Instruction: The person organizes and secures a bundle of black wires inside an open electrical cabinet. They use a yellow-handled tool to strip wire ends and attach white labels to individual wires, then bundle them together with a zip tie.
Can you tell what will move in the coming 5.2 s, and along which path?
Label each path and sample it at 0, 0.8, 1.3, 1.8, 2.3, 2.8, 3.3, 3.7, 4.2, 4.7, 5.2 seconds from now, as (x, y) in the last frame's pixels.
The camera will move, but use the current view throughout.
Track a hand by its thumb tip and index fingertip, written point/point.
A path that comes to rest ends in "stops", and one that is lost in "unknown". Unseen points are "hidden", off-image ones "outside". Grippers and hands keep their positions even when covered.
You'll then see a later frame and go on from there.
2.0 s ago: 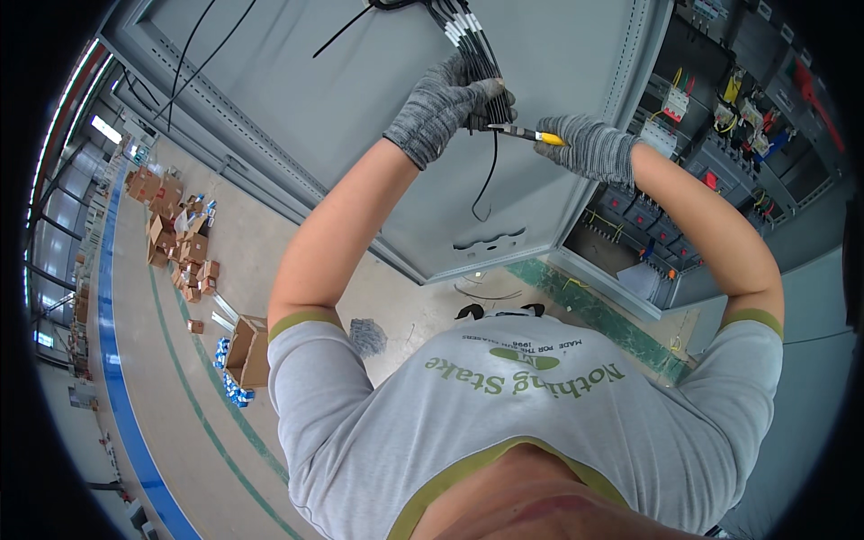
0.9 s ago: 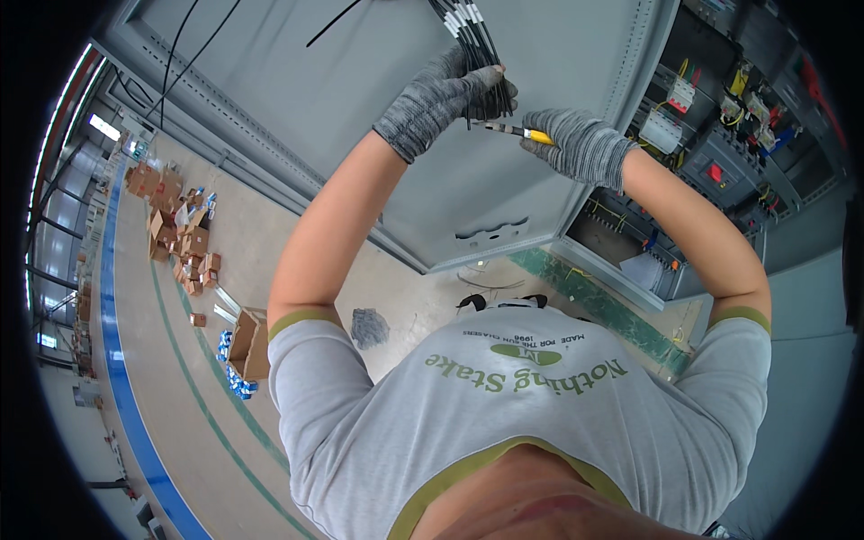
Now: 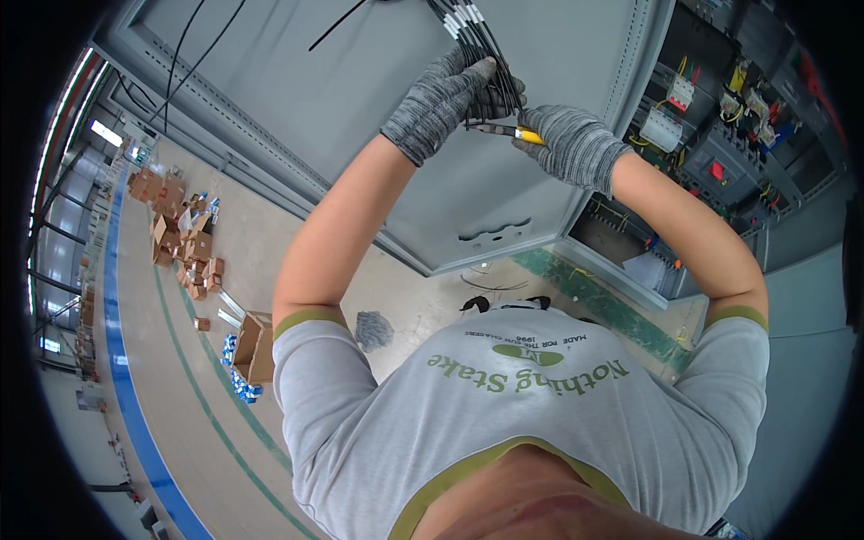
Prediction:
yellow-handled wire cutters: (518, 132) (526, 161) (578, 41) (578, 24) outside outside outside outside outside outside outside
bundle of black wires with white labels: (464, 22) (454, 34) (451, 39) (450, 39) (457, 25) (450, 33) (446, 20) (442, 14) (445, 10) (436, 4) (429, 16)
left hand: (494, 60)/(505, 69) (450, 58)/(465, 61) (457, 106)/(484, 97) (461, 100)/(478, 93) (474, 78)/(494, 69) (454, 96)/(483, 88) (460, 64)/(483, 57) (463, 61)/(480, 50) (444, 59)/(469, 42) (438, 14)/(445, 14) outside/(427, 7)
right hand: (520, 143)/(535, 133) (524, 169)/(530, 153) (546, 53)/(536, 46) (546, 33)/(536, 28) outside (474, 1)/outside (479, 1)/outside outside (446, 7)/(447, 0) (441, 9)/(442, 2) (439, 2)/outside

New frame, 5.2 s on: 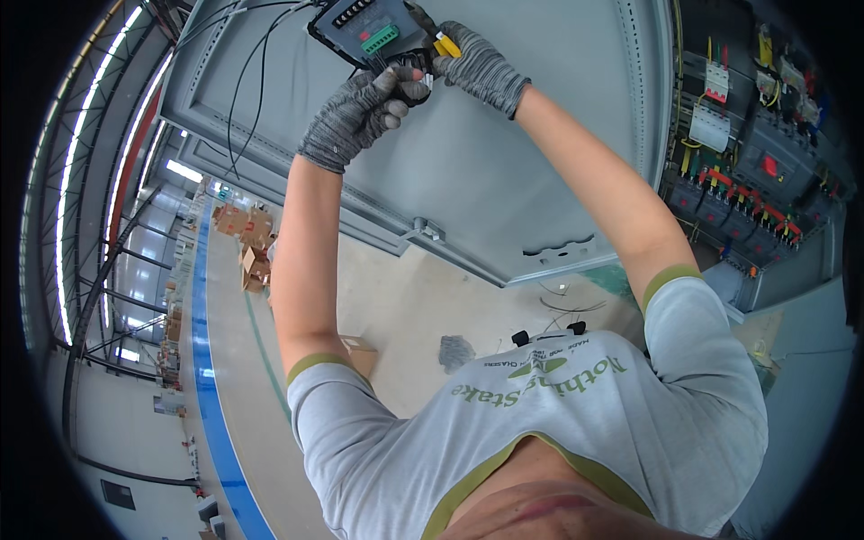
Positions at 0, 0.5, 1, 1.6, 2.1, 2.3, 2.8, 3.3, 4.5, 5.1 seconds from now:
yellow-handled wire cutters: (439, 38) (433, 35) (427, 28) (428, 28) (435, 23) (400, 46) (499, 39) (578, 125) (465, 34) (516, 13)
bundle of black wires with white labels: (423, 80) (424, 81) (426, 74) (425, 75) (433, 71) (404, 97) (431, 71) (434, 80) (444, 83) (423, 100)
left hand: (389, 71)/(413, 75) (390, 62)/(417, 71) (394, 62)/(418, 68) (396, 61)/(422, 69) (407, 61)/(429, 60) (383, 83)/(404, 82) (433, 100)/(444, 88) (450, 120)/(442, 92) (457, 127)/(456, 113) (321, 184)/(331, 131)
right hand: (432, 60)/(432, 42) (430, 56)/(430, 35) (421, 47)/(427, 30) (422, 49)/(428, 30) (426, 56)/(428, 32) (407, 69)/(409, 45) (476, 51)/(470, 51) (555, 127)/(551, 129) (432, 49)/(441, 57) (470, 19)/(480, 21)

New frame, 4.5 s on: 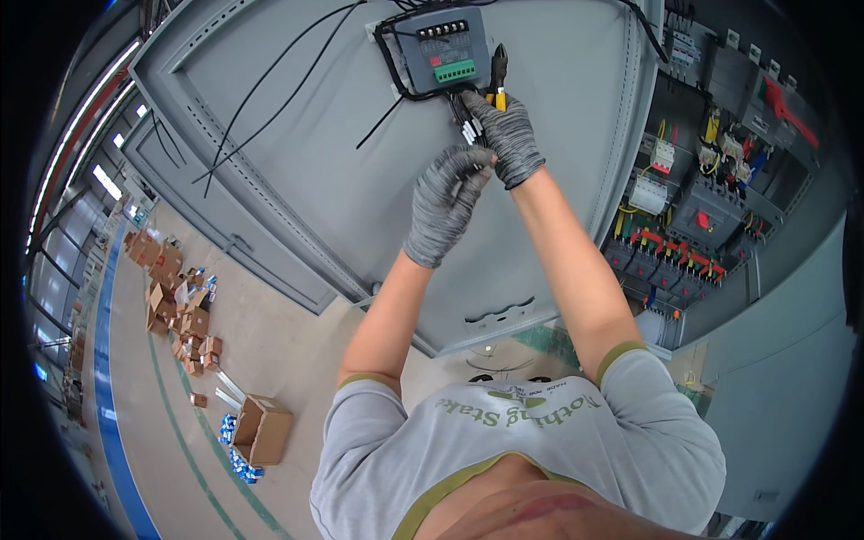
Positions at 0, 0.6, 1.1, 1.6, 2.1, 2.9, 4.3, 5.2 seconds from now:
yellow-handled wire cutters: (498, 90) (561, 85) outside outside (493, 13) hidden outside outside
left hand: (483, 175)/(490, 161) (370, 198)/(373, 144) outside outside outside outside outside outside
right hand: (464, 96)/(467, 106) (525, 79)/(525, 83) outside (448, 9)/outside (464, 28)/(474, 21) outside outside outside

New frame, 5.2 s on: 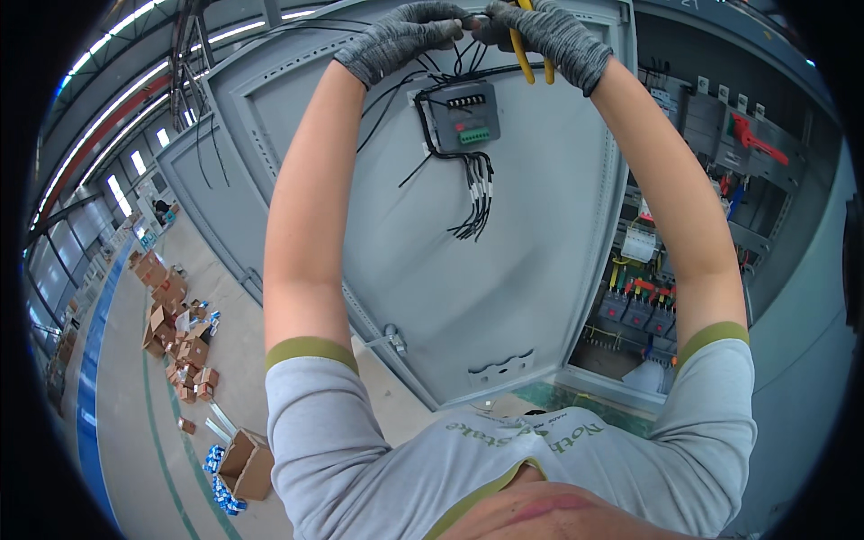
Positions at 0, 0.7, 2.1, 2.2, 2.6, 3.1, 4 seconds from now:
yellow-handled wire cutters: (521, 30) (514, 22) (498, 18) (499, 17) (497, 16) (496, 15) (556, 34)
pair of black wires with white labels: (464, 43) (453, 36) (451, 36) (452, 35) (453, 35) (451, 34) (442, 43)
left hand: (458, 27)/(471, 14) (460, 10)/(465, 6) (456, 8)/(461, 4) (458, 9)/(464, 4) (457, 8)/(464, 4) (458, 7)/(465, 1) (442, 12)/(434, 10)
right hand: (488, 7)/(484, 19) (502, 36)/(515, 53) (493, 31)/(509, 50) (489, 29)/(508, 50) (485, 25)/(504, 50) (488, 23)/(508, 48) (515, 25)/(499, 18)

